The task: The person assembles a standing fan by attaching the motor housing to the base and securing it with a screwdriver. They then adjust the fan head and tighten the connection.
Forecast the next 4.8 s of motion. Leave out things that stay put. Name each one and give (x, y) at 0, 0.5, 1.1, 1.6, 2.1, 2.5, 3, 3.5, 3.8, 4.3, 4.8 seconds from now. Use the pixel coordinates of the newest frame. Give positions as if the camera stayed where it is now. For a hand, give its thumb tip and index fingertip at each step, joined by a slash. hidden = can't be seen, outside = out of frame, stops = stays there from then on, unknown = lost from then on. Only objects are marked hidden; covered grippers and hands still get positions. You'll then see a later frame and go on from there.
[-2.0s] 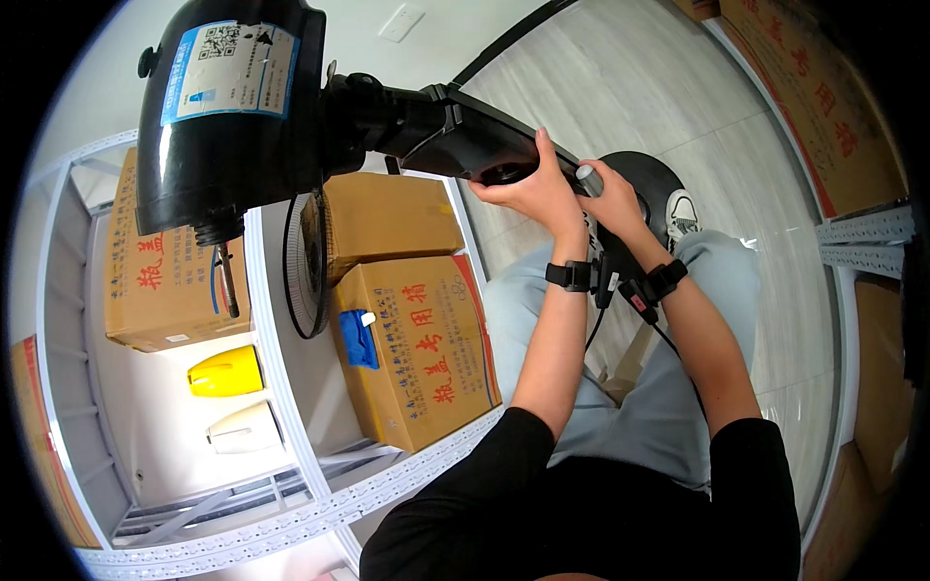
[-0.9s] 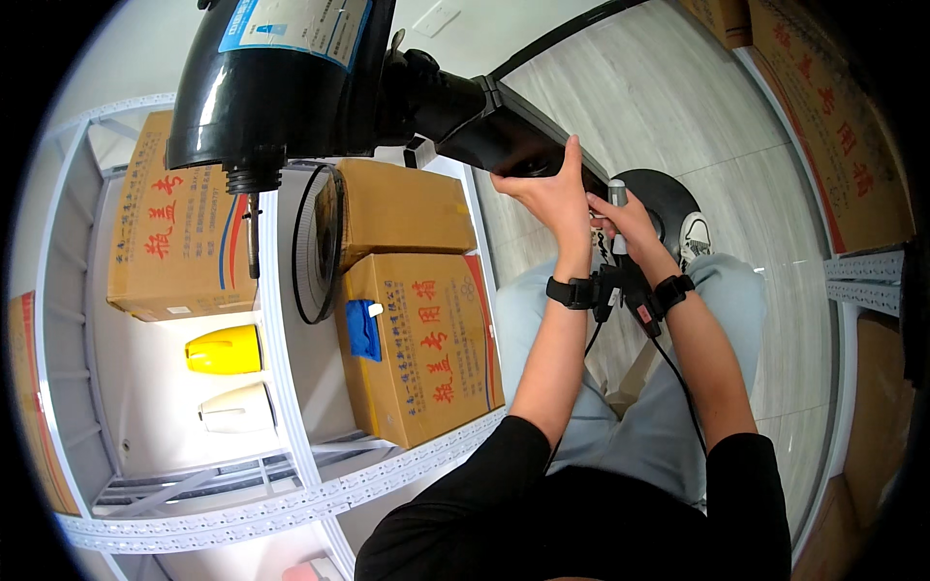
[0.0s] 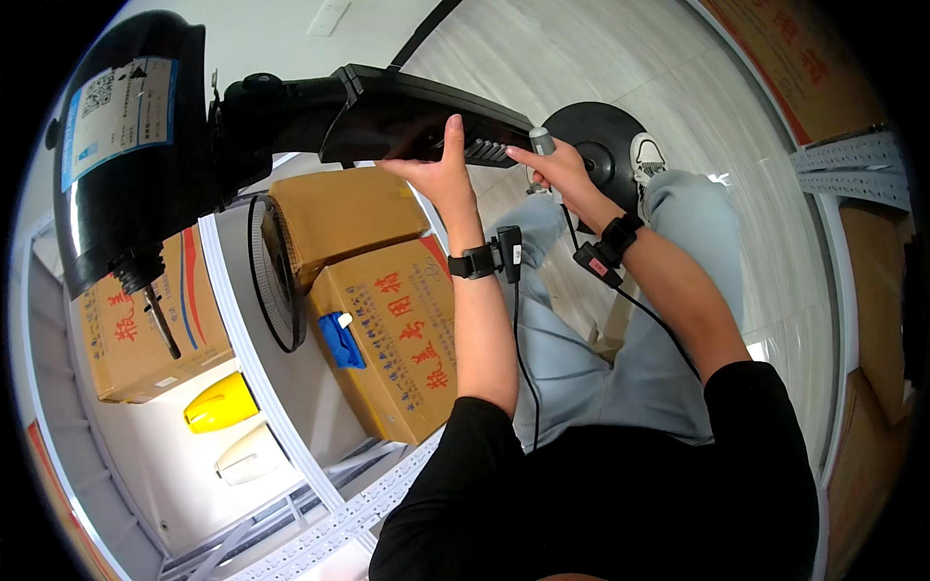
black standing fan: (400, 119) (396, 121) (420, 108) (486, 66) (511, 34) (508, 25) (463, 56) (456, 75) (445, 88) (449, 106) (426, 137)
gray and white screwdriver: (545, 150) (541, 146) (561, 150) (569, 134) (582, 130) (590, 129) (551, 108) (545, 113) (539, 116) (521, 143) (491, 188)
left hand: (454, 116)/(402, 127) (468, 152)/(436, 133) (506, 163)/(487, 137) (520, 155)/(505, 133) (532, 154)/(512, 127) (532, 153)/(510, 129) (493, 152)/(450, 118) (456, 137)/(430, 109) (414, 136)/(421, 105) (388, 132)/(427, 82) (423, 118)/(442, 88)
right hand: (510, 153)/(526, 156) (509, 152)/(539, 129) (528, 155)/(529, 131) (535, 142)/(535, 106) (553, 126)/(557, 116) (561, 121)/(567, 112) (518, 95)/(525, 90) (511, 109)/(521, 100) (503, 129)/(503, 94) (481, 156)/(507, 114) (464, 187)/(490, 148)

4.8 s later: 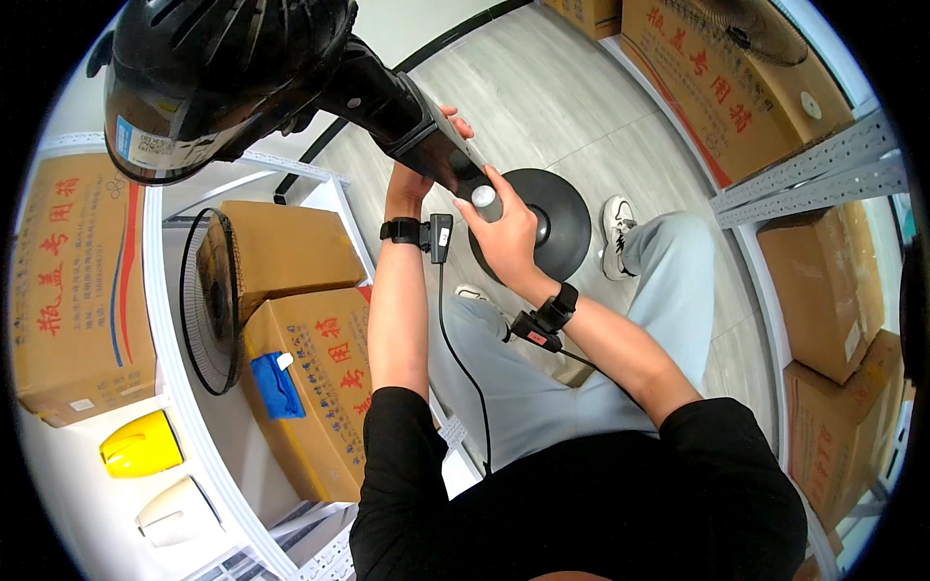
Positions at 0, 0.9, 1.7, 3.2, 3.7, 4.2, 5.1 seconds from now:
black standing fan: (433, 148) (428, 145) (415, 145) (396, 167) (416, 161) (432, 151) (421, 150)
gray and white screwdriver: (487, 203) (515, 165) (492, 157) (475, 162) (495, 170) (503, 173) (569, 189)
left hand: (436, 130)/(454, 109) (473, 136)/(410, 129) (459, 138)/(385, 149) (457, 208)/(431, 184) (468, 205)/(435, 185) (475, 202)/(444, 191) (456, 192)/(418, 166)
right hand: (461, 200)/(491, 166) (490, 167)/(489, 166) (459, 150)/(458, 159) (450, 185)/(442, 158) (457, 183)/(455, 165) (466, 177)/(463, 156) (555, 151)/(544, 147)

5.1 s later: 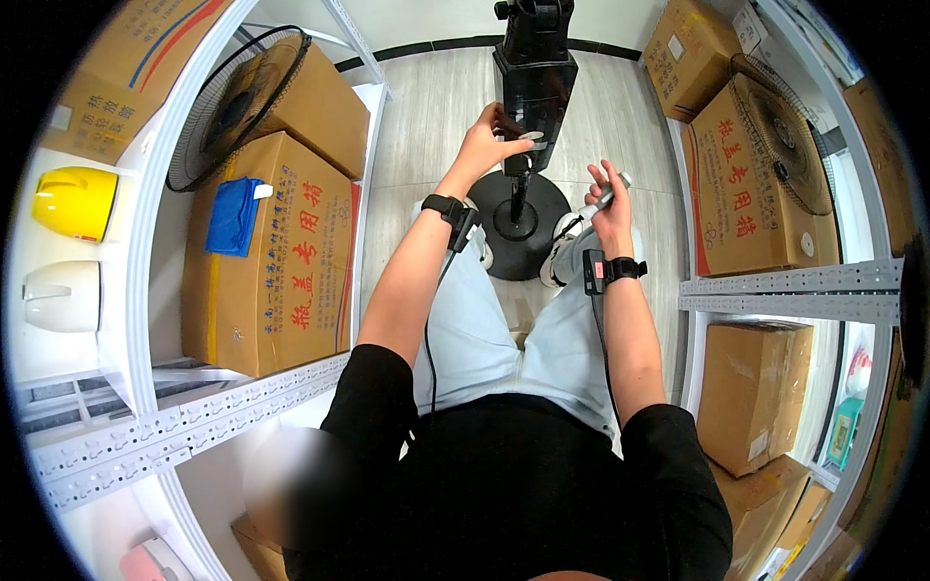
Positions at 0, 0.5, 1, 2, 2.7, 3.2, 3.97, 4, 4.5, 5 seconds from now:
small metal screws: hidden hidden (232, 332) hidden (208, 341) hidden hidden hidden hidden hidden
left hand: (531, 144)/(512, 109) (524, 143)/(496, 94) (275, 205)/(270, 203) (236, 319)/(232, 316) (205, 341)/(203, 342) (209, 327)/(209, 327) (206, 332)/(208, 336) (208, 336)/(208, 340) (231, 321)/(238, 319) (226, 300)/(226, 303)
right hand: (612, 169)/(603, 162) (609, 166)/(602, 167) (621, 160)/(616, 162) (615, 158)/(610, 162) (613, 158)/(608, 161) (619, 157)/(613, 160) (620, 157)/(615, 160) (618, 157)/(614, 161) (620, 157)/(615, 160) (630, 160)/(625, 164)

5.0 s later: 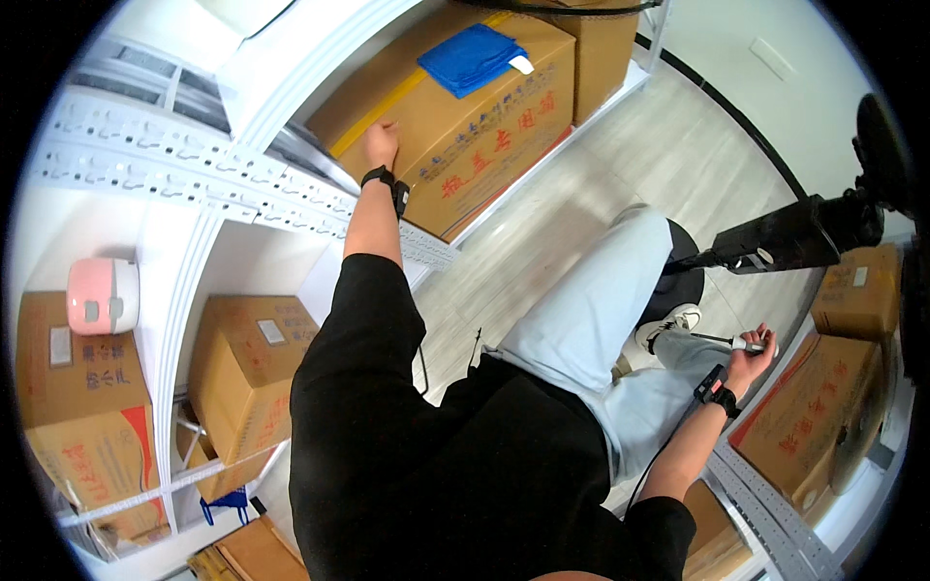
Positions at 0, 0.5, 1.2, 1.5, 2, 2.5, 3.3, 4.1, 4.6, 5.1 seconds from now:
black standing fan: (785, 237) (785, 237) (785, 237) (785, 237) (785, 237) (785, 237) (785, 237) (778, 218) (797, 240) (790, 235)
gray and white screwdriver: (744, 344) (744, 351) (738, 338) (731, 344) (729, 345) (729, 347) (700, 327) (705, 317) stops
small metal screws: hidden hidden (687, 260) (713, 274) (716, 275) (715, 273) hidden hidden hidden hidden
left hand: (392, 126)/(387, 127) (401, 122)/(397, 122) (695, 251)/(699, 254) (706, 264)/(710, 266) (707, 269)/(710, 270) (710, 270)/(711, 273) (720, 263)/(723, 269) (696, 229)/(702, 215) (707, 257)/(717, 241) (703, 253)/(709, 241)
right hand: (774, 334)/(768, 332) (772, 342)/(768, 338) (759, 357)/(749, 344) (745, 364)/(742, 352) (741, 365)/(739, 353) (733, 362)/(739, 358) (697, 334)/(694, 329) (709, 325)/(697, 317) stops

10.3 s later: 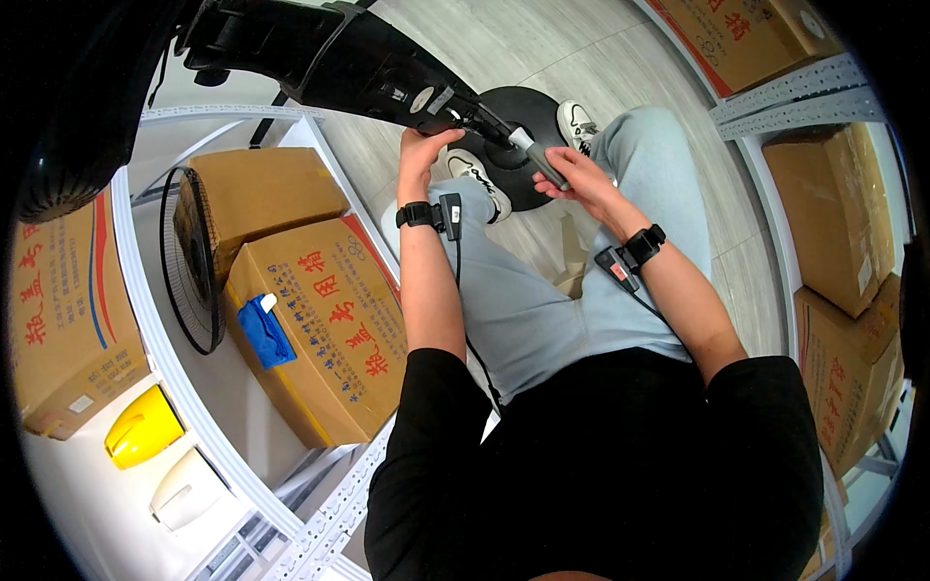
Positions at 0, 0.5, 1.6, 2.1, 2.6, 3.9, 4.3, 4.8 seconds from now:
black standing fan: (372, 68) (372, 69) (379, 67) (392, 65) stops
gray and white screwdriver: (532, 150) (533, 150) (541, 148) (547, 173) (526, 171) (541, 167) (550, 168) (505, 110)
small metal screws: hidden hidden hidden (459, 169) (450, 162) (457, 142) (445, 157) hidden
left hand: (462, 133)/(450, 124) (462, 133)/(449, 123) (462, 127)/(448, 123) (446, 153)/(453, 152) (429, 147)/(446, 142) (445, 145)/(453, 135) (430, 134)/(445, 128) (328, 88)/(303, 76)
right hand: (544, 153)/(539, 158) (544, 153)/(539, 157) (543, 162)/(545, 148) (555, 192)/(555, 170) (534, 189)/(534, 165) (549, 184)/(548, 158) (558, 190)/(559, 160) (514, 143)/(527, 98)

